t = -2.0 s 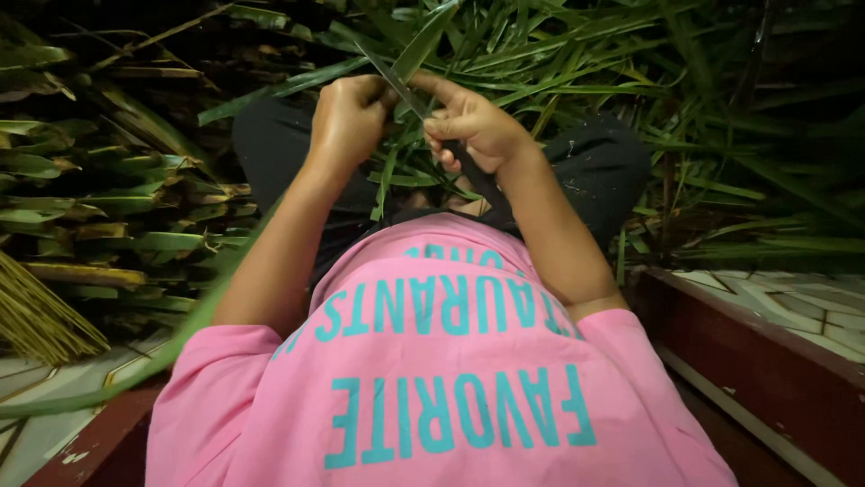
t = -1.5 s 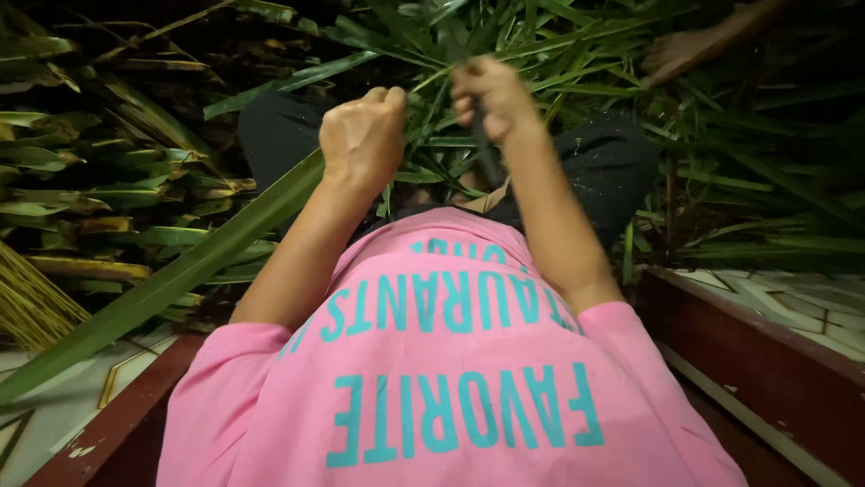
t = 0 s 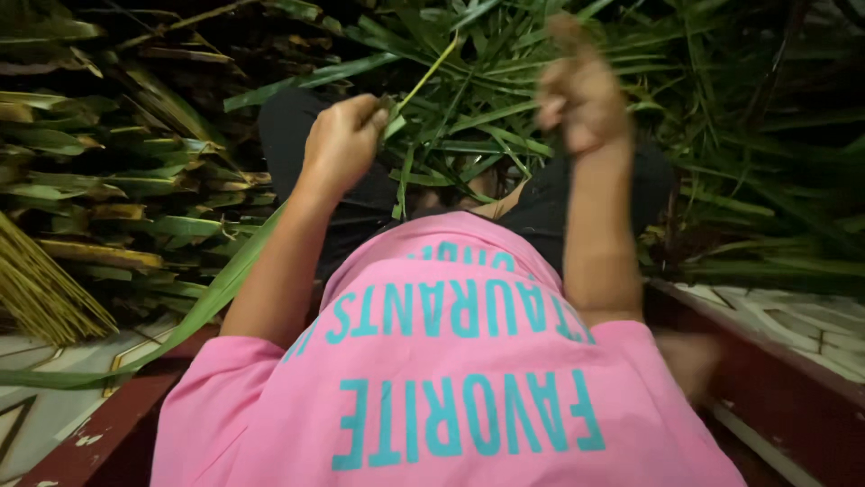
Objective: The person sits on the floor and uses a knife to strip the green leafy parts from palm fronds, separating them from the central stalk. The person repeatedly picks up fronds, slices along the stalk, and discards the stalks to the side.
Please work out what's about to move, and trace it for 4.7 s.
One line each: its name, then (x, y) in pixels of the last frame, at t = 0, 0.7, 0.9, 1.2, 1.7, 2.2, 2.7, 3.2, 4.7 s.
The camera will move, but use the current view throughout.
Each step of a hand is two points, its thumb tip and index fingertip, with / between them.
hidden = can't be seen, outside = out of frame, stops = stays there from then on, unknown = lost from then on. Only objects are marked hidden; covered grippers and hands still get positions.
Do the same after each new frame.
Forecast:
black-handled knife: (562, 101) (464, 141) (544, 97) (576, 131) (566, 130) (543, 174) (485, 158) (474, 172) (508, 113)
green palm leaflet with thin midrib: (264, 243) (281, 218) (284, 225) (272, 162) (528, 15) (487, 20) (505, 63) (490, 70) (472, 95)
left hand: (383, 118)/(373, 130) (393, 122)/(403, 111) (395, 142)/(409, 124) (476, 137)/(486, 152) (525, 114)/(521, 98) (490, 96)/(486, 103) (457, 141)/(458, 137) (431, 149)/(435, 155) (423, 182)/(404, 132)
right hand: (546, 75)/(556, 19) (454, 145)/(443, 87) (546, 62)/(536, 42) (549, 120)/(540, 117) (548, 111)/(544, 131) (558, 112)/(522, 103) (486, 165)/(470, 127) (471, 178)/(446, 139) (502, 105)/(504, 69)

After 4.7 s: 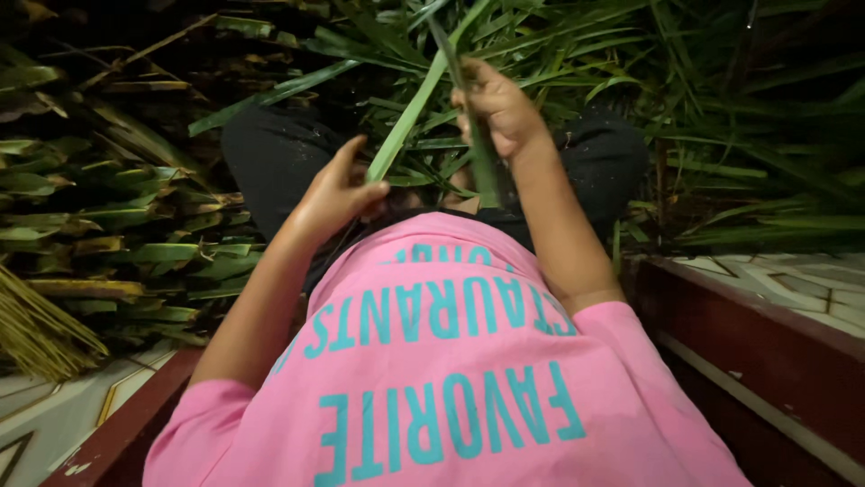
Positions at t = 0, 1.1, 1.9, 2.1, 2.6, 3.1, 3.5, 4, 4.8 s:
black-handled knife: (466, 106) (429, 125) (445, 136) (461, 116) (475, 113) (558, 95) (705, 67) (562, 98) (494, 113)
green palm leaflet with thin midrib: (426, 92) (421, 60) (434, 40) (439, 52) (456, 59) (488, 73) (333, 19) (542, 53) (481, 47)
left hand: (388, 185)/(365, 137) (378, 157)/(376, 129) (411, 126)/(416, 128) (390, 156)/(398, 157) (418, 118)/(412, 146) (382, 170)/(376, 182) (246, 155)/(243, 176) (401, 156)/(406, 110) (400, 141)/(406, 145)
right hand: (458, 98)/(455, 63) (424, 129)/(415, 86) (434, 130)/(420, 91) (446, 105)/(439, 64) (460, 103)/(464, 52) (544, 52)/(540, 24) (728, 14)/outside (554, 61)/(554, 23) (477, 96)/(481, 68)

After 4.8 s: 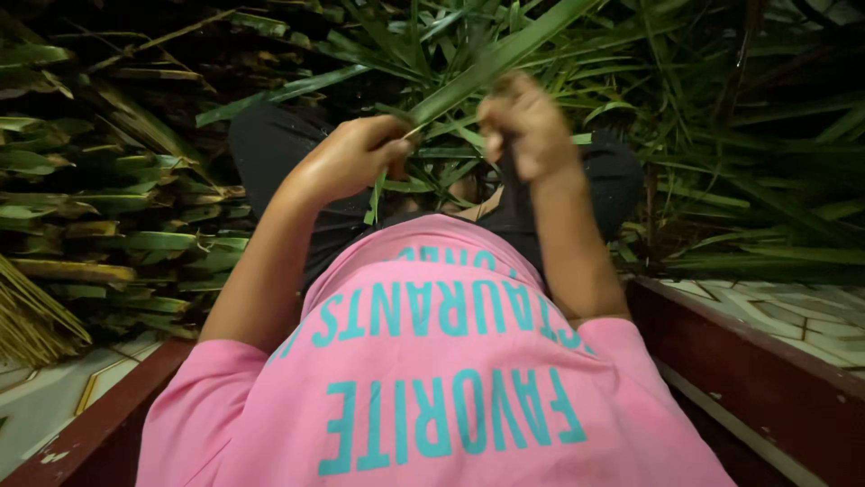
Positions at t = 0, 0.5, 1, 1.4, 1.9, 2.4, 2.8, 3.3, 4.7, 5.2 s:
black-handled knife: (500, 124) (481, 125) (461, 137) (506, 130) (480, 117) (513, 109) (478, 149) (524, 134) (455, 163) (491, 143)
green palm leaflet with thin midrib: (493, 61) (487, 74) (468, 84) (475, 89) (469, 80) (494, 81) (473, 82) (477, 94) (383, 149) (394, 172)
left hand: (409, 145)/(414, 149) (407, 154)/(416, 170) (399, 166)/(408, 178) (394, 185)/(403, 192) (402, 143)/(404, 152) (389, 176)/(399, 166) (370, 176)/(377, 165) (347, 210)/(360, 197) (378, 161)/(386, 151) (388, 181)/(398, 170)
right hand: (485, 108)/(490, 81) (468, 131)/(454, 89) (459, 127)/(438, 92) (484, 100)/(471, 78) (469, 109)/(464, 69) (506, 96)/(492, 61) (456, 131)/(450, 110) (508, 105)/(502, 64) (450, 163)/(434, 122) (487, 142)/(477, 93)

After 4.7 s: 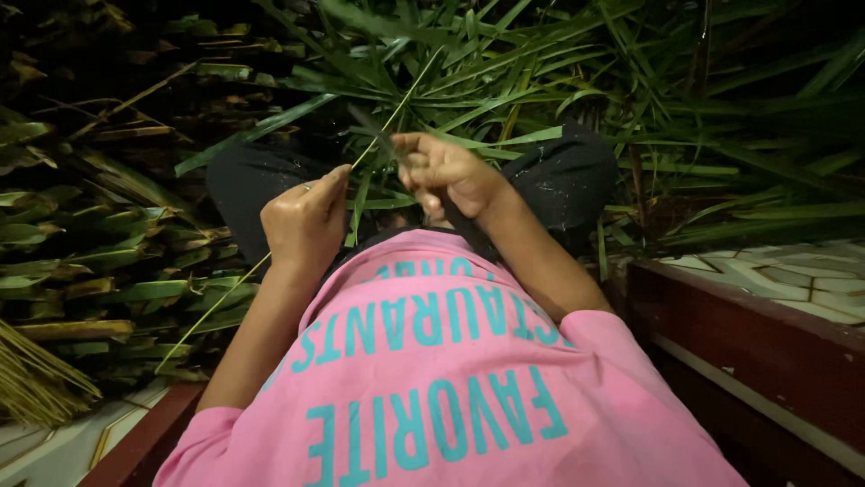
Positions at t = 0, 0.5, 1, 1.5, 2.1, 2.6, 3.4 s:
black-handled knife: (419, 176) (450, 152) (492, 127) (519, 121) (468, 149) (555, 111) (507, 142)
green palm leaflet with thin midrib: (345, 173) (356, 194) (356, 203) (381, 195) (358, 168) (364, 171) (356, 170)
left hand: (342, 186)/(348, 175) (351, 204)/(360, 192) (354, 217)/(352, 176) (366, 207)/(377, 198) (348, 185)/(354, 174) (326, 198)/(333, 186) (350, 179)/(360, 171)
right hand: (413, 177)/(392, 140) (445, 152)/(428, 107) (486, 141)/(474, 89) (513, 115)/(500, 80) (465, 160)/(454, 99) (556, 101)/(560, 44) (481, 136)/(465, 98)

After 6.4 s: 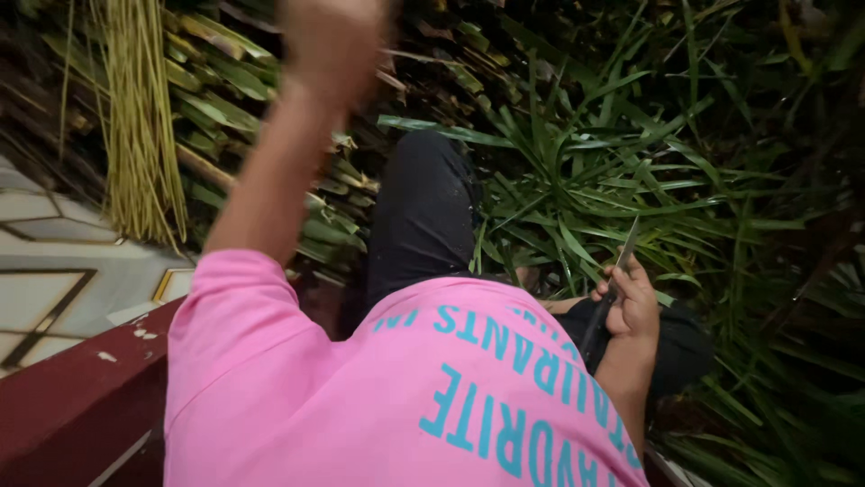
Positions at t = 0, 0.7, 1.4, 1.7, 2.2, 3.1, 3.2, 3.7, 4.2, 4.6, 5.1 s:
black-handled knife: (612, 287) (608, 283) (639, 255) (639, 282) (628, 264) (667, 232) (652, 231) (618, 240) (622, 227) (589, 233) (615, 256)
yellow-green palm leaflet: hidden (371, 83) (503, 143) (392, 165) (384, 267) (410, 251) (408, 248) (410, 234) (402, 195) (398, 214) (393, 234)
left hand: (399, 21)/(406, 49) (431, 141)/(457, 123) (638, 309)/(637, 316) (581, 207)/(616, 200) (620, 225)/(603, 223) (613, 220)/(598, 227) (608, 223)/(594, 230) (599, 186)/(589, 198) (567, 199)/(572, 199) (571, 172)/(563, 177) (570, 183)/(560, 184)
right hand: (615, 267)/(620, 249) (610, 270)/(618, 252) (622, 261)/(630, 250) (655, 272)/(660, 255) (628, 258)/(645, 219) (675, 209)/(703, 185) (670, 197)/(692, 173) (618, 227)/(621, 189) (639, 207)/(624, 204) (596, 214)/(597, 185) (639, 211)/(629, 184)

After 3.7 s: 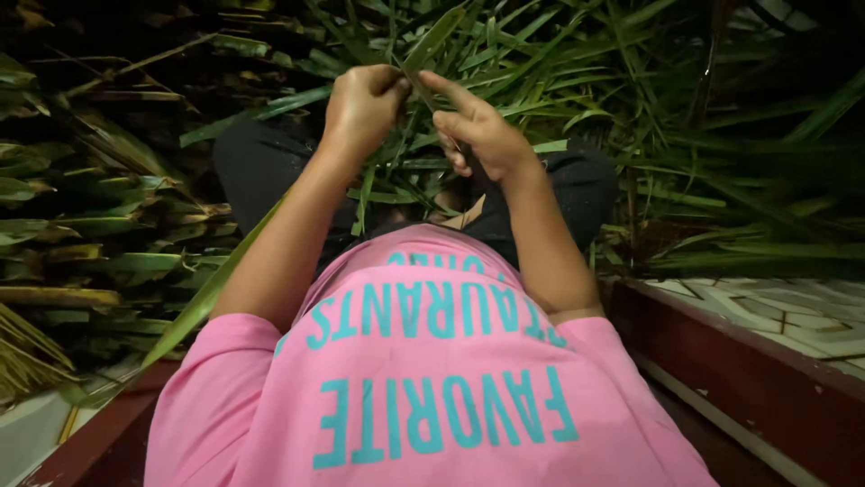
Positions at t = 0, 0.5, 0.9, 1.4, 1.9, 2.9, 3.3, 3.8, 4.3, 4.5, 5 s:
black-handled knife: (450, 129) (478, 106) (426, 136) (462, 144) (510, 123) (472, 144) (468, 175) (470, 159) (474, 159) (463, 140) (451, 165)
yellow-green palm leaflet: (250, 243) (216, 211) (224, 232) (233, 253) (213, 252) (496, 29) (481, 52) (475, 54) (465, 74) (454, 66) (453, 77)
left hand: (406, 83)/(407, 101) (389, 115)/(392, 113) (370, 86)/(369, 96) (378, 98)/(371, 104) (385, 133)/(387, 131) (460, 124)/(459, 113) (433, 118)/(436, 119) (438, 140)/(447, 128) (421, 159)/(425, 164) (404, 153)/(408, 159) (396, 146)/(396, 157)
right hand: (437, 117)/(425, 74) (478, 77)/(467, 82) (415, 115)/(408, 83) (444, 88)/(437, 63) (513, 66)/(496, 55) (451, 133)/(450, 136) (476, 131)/(461, 115) (462, 150)/(467, 116) (458, 140)/(459, 109) (447, 123)/(447, 93) (436, 148)/(435, 108)

